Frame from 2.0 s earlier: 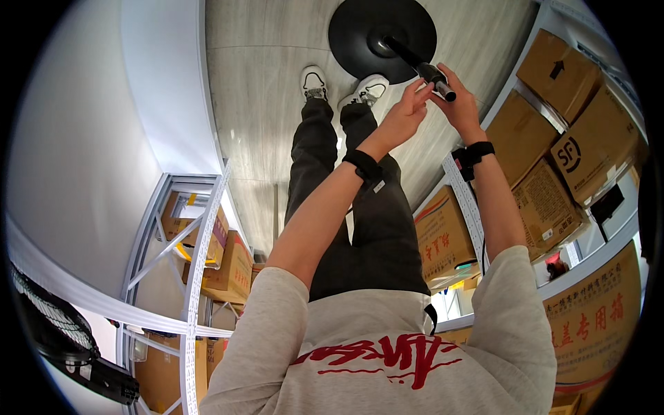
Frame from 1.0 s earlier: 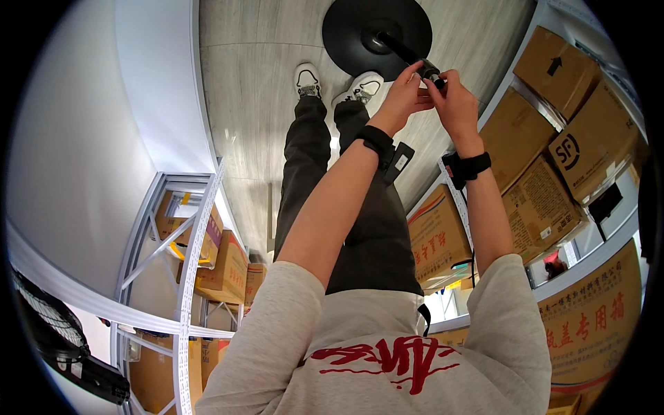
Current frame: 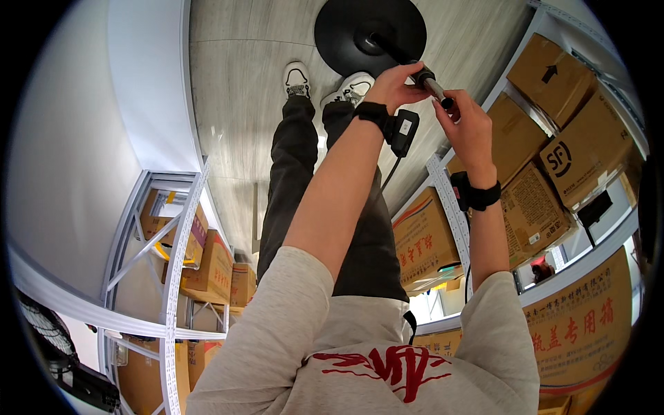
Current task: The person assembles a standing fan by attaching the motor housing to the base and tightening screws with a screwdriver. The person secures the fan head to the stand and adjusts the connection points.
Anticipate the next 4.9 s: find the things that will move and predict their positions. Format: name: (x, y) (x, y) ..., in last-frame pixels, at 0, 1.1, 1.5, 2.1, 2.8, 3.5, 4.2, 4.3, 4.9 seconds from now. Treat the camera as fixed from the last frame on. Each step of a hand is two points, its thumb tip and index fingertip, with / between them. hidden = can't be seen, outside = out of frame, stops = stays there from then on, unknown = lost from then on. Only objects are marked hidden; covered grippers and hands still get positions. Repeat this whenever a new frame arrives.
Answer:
left hand: (416, 62)/(421, 72) (420, 64)/(423, 75) (413, 60)/(426, 71) (427, 63)/(426, 74) (418, 63)/(424, 73) (419, 60)/(424, 70) (416, 61)/(411, 67) (404, 61)/(400, 54) (398, 89)/(410, 64)
right hand: (437, 104)/(448, 96) (440, 108)/(447, 97) (439, 105)/(447, 93) (435, 101)/(442, 91) (435, 101)/(443, 90) (435, 101)/(443, 90) (424, 98)/(433, 65) (415, 93)/(423, 61) (409, 83)/(423, 63)

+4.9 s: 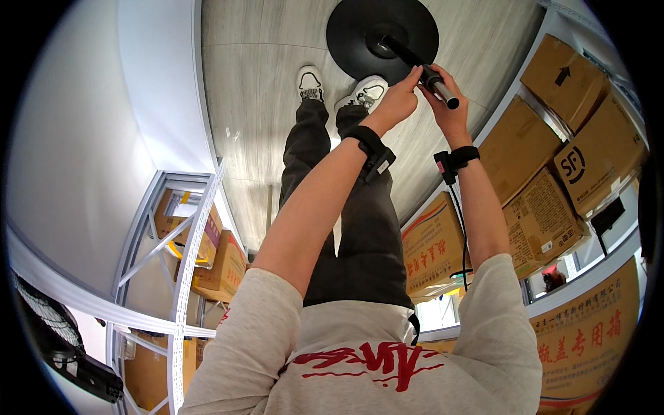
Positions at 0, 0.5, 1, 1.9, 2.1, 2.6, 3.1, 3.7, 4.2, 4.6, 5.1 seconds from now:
black fan motor housing with control column: (88, 373) (88, 373) (88, 373) (88, 373) (88, 373) hidden (45, 323) hidden hidden hidden hidden
telescopic fan stand pole with locking collar: (432, 80) (430, 77) (426, 65) (417, 54) stops
left hand: (409, 93)/(421, 67) (388, 94)/(397, 67) (378, 96)/(388, 69) unknown
right hand: (421, 87)/(434, 66) (416, 75)/(436, 65) (410, 66)/(429, 53) unknown

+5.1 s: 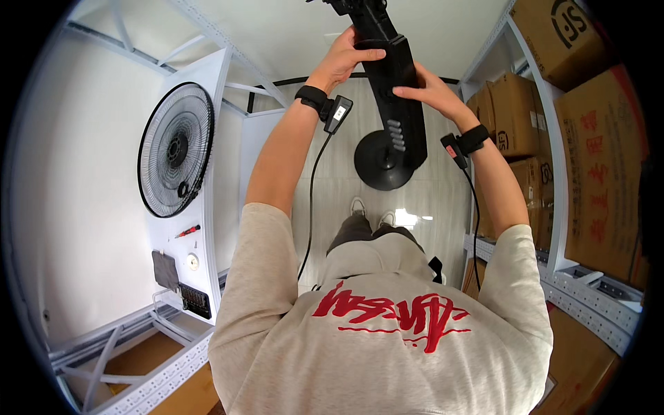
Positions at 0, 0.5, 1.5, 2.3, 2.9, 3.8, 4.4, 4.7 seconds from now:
black fan motor housing with control column: (390, 75) (398, 77) (425, 109) (436, 116) (435, 104) (437, 103) (433, 110) (439, 113)
left hand: (384, 54)/(380, 29) (405, 84)/(396, 62) (410, 117)/(410, 86) (418, 128)/(411, 90) (418, 119)/(409, 81) (374, 117)/(374, 97) (371, 131)/(373, 116) (370, 143)/(375, 127)
right hand: (397, 88)/(396, 65) (395, 96)/(410, 79) (413, 128)/(419, 118) (422, 130)/(426, 123) (427, 127)/(432, 129) (417, 116)/(424, 110) (411, 124)/(415, 125) (414, 128)/(421, 127)

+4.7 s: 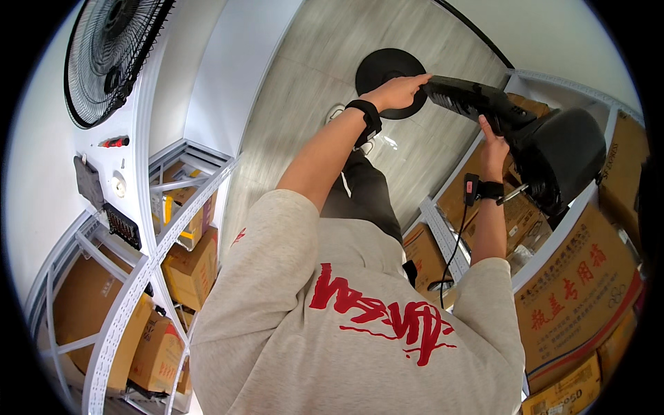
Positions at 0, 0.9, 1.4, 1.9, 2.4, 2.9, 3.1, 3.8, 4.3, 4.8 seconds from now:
black fan motor housing with control column: (508, 119) (491, 114) (490, 110) (492, 112) (486, 114) (481, 116) (481, 114) (481, 115) (470, 102) (461, 92)
left hand: (413, 88)/(432, 74) (458, 106)/(488, 89) (459, 106)/(475, 85) (459, 106)/(474, 88) (457, 109)/(470, 90) (455, 111)/(465, 90) (454, 106)/(468, 89) (454, 104)/(468, 88) (450, 100)/(463, 83) (437, 118)/(440, 92)
right hand: (481, 119)/(483, 118) (472, 119)/(467, 114) (479, 123)/(474, 118) (487, 131)/(482, 126) (495, 139)/(491, 134) (502, 151)/(499, 147) (489, 146)/(488, 143) (485, 145)/(485, 143) (476, 131)/(478, 128) (452, 108)/(463, 106)

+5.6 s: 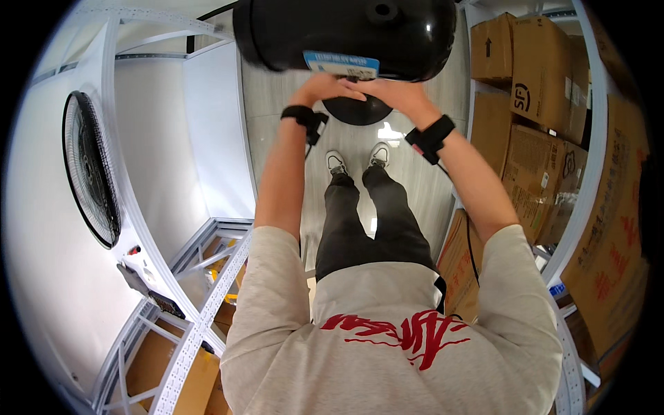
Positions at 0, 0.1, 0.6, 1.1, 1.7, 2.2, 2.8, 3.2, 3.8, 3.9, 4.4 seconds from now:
black fan motor housing with control column: (355, 60) (364, 61) (390, 59) (401, 71) (399, 75) (407, 66) (399, 67) (405, 68) (406, 62) (413, 53) (443, 35)
left hand: (359, 96)/(361, 80) (359, 96)/(361, 74) (374, 88)/(364, 60) (386, 96)/(367, 49) (407, 95)/(375, 61) (408, 87)/(380, 55) (407, 81)/(371, 58) (414, 83)/(377, 55) (412, 80)/(380, 50) (412, 83)/(387, 48) (446, 69)/(408, 23)
right hand: (352, 85)/(362, 60) (350, 82)/(368, 61) (355, 78)/(377, 63) (378, 91)/(382, 56) (391, 89)/(402, 53) (397, 80)/(407, 47) (395, 87)/(391, 43) (401, 82)/(396, 44) (404, 78)/(400, 41) (405, 71)/(413, 40) (458, 49)/(466, 24)

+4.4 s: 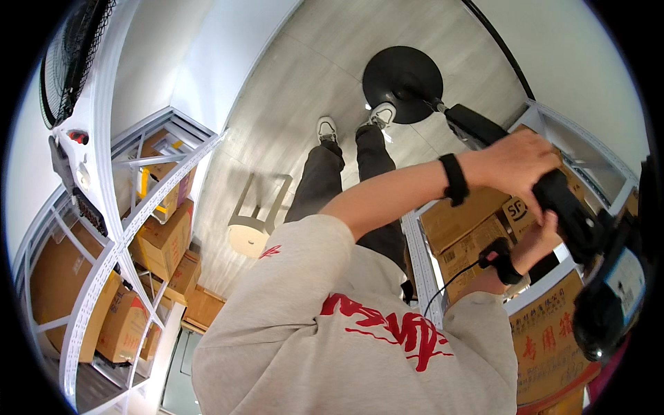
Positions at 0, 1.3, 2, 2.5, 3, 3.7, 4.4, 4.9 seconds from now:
black fan motor housing with control column: (550, 192) (531, 174) (532, 165) (527, 170) (521, 170) (511, 168) (508, 156) (502, 157)
left hand: (534, 216)/(547, 167) (519, 198)/(542, 160) (519, 173)/(536, 138) (492, 169)/(508, 124) (486, 168)/(517, 133) (474, 167)/(502, 127) (485, 162)/(497, 122) (472, 156)/(490, 122)
right hand: (547, 208)/(561, 191) (533, 186)/(549, 184) (538, 167)/(545, 169) (534, 167)/(543, 166) (524, 175)/(548, 167) (512, 170)/(525, 166) (502, 157)/(533, 148) (496, 164)/(527, 148)

